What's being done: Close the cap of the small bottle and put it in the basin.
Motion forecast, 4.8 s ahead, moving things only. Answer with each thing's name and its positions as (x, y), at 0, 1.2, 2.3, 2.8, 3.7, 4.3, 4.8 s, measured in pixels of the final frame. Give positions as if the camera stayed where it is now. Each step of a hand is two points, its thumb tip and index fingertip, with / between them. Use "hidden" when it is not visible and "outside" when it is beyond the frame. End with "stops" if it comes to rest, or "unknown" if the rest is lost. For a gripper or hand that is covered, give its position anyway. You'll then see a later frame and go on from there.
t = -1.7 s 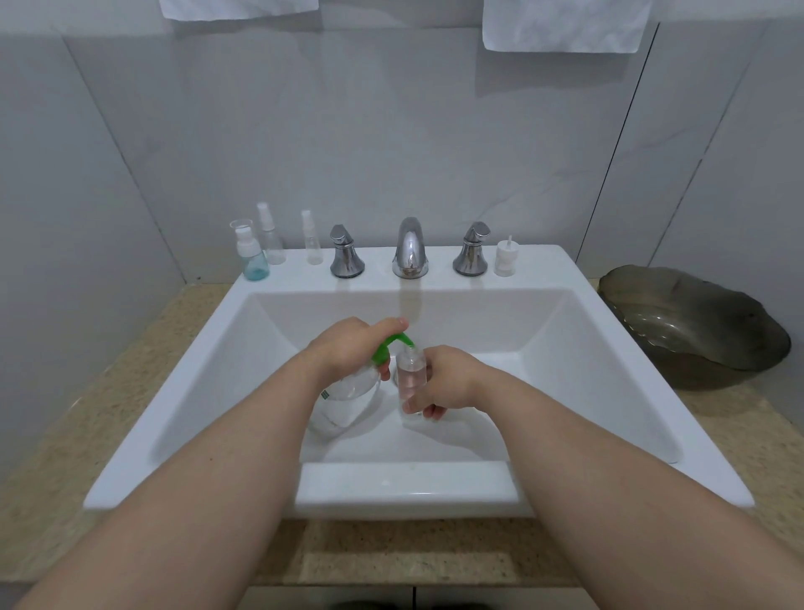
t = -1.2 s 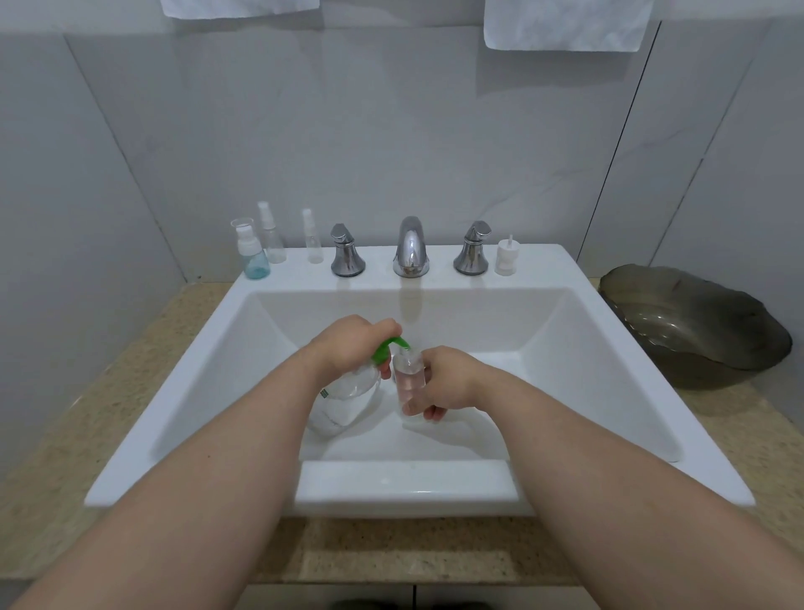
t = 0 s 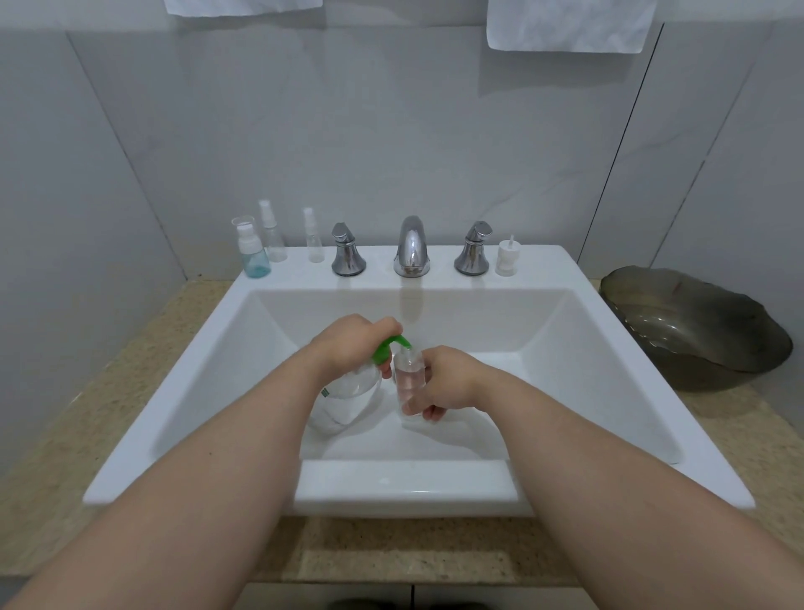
left hand: (399, 325)/(386, 369) (406, 312)/(385, 369) (405, 317)/(385, 370) (406, 319)/(386, 371) (404, 305)/(387, 368) (399, 321)/(384, 369) (404, 318)/(385, 370)

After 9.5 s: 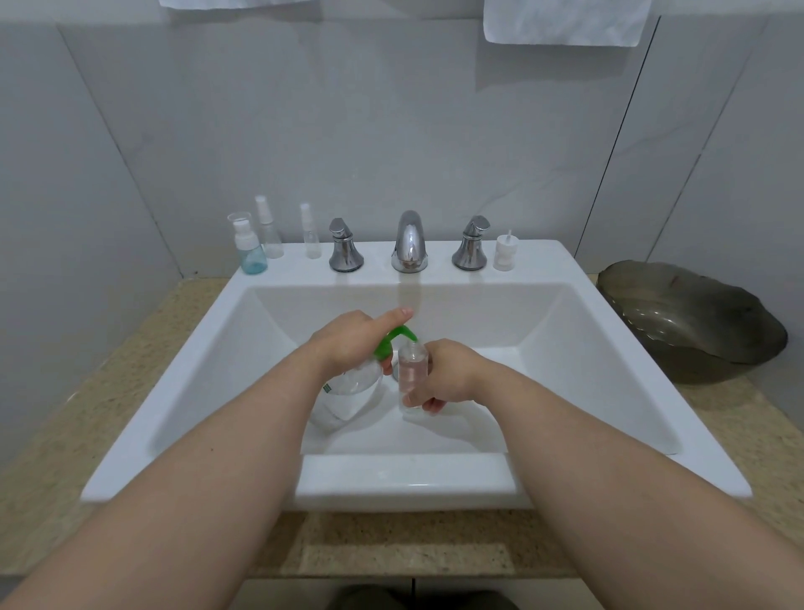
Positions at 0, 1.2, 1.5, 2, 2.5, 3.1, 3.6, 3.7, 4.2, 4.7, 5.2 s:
left hand: (409, 308)/(383, 367) (407, 314)/(385, 367) (404, 316)/(386, 368) (401, 318)/(385, 368) (397, 320)/(384, 368) (402, 315)/(385, 366) (397, 314)/(385, 363) (399, 316)/(385, 365) (398, 320)/(382, 367) (396, 324)/(384, 367) (404, 312)/(386, 365)

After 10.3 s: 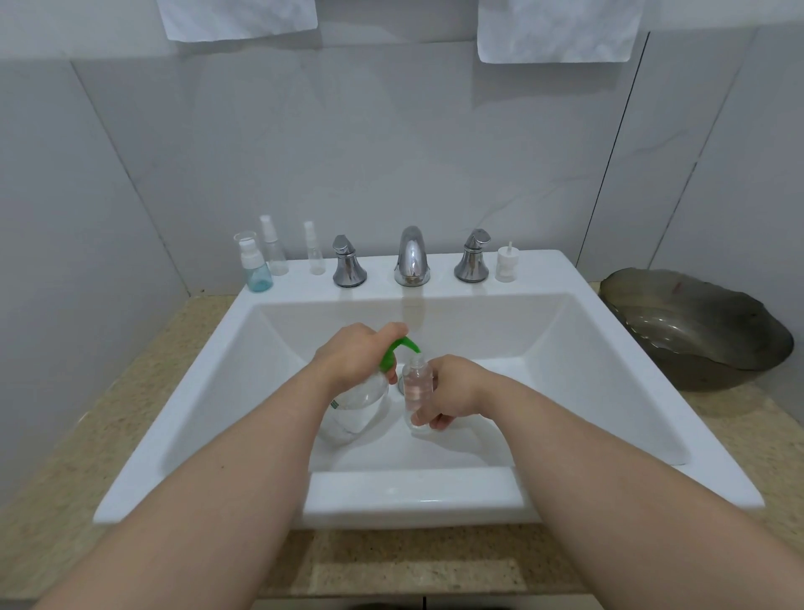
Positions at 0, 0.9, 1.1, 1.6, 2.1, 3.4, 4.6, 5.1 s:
clear soap bottle with green pump: (356, 401) (355, 402) (356, 401) (355, 401) (355, 401) (344, 378) hidden (367, 391)
small clear bottle: (418, 394) (418, 394) (418, 393) (418, 393) (418, 393) (431, 377) (523, 369) (521, 374)
white bottle cap: (507, 263) (507, 263) (507, 263) (507, 263) (507, 263) (507, 263) (543, 236) (506, 311)
left hand: (400, 324)/(390, 377) (392, 329)/(392, 377) (392, 330)/(392, 377) (398, 326)/(391, 374) (394, 329)/(391, 378) (357, 346)/(337, 323) (539, 246)/(541, 227) (492, 318)/(500, 292)
right hand: (419, 421)/(419, 399) (419, 421)/(419, 401) (418, 421)/(419, 401) (419, 421)/(419, 400) (419, 421)/(419, 401) (431, 405)/(432, 386) (514, 394)/(519, 371) (515, 400)/(516, 374)

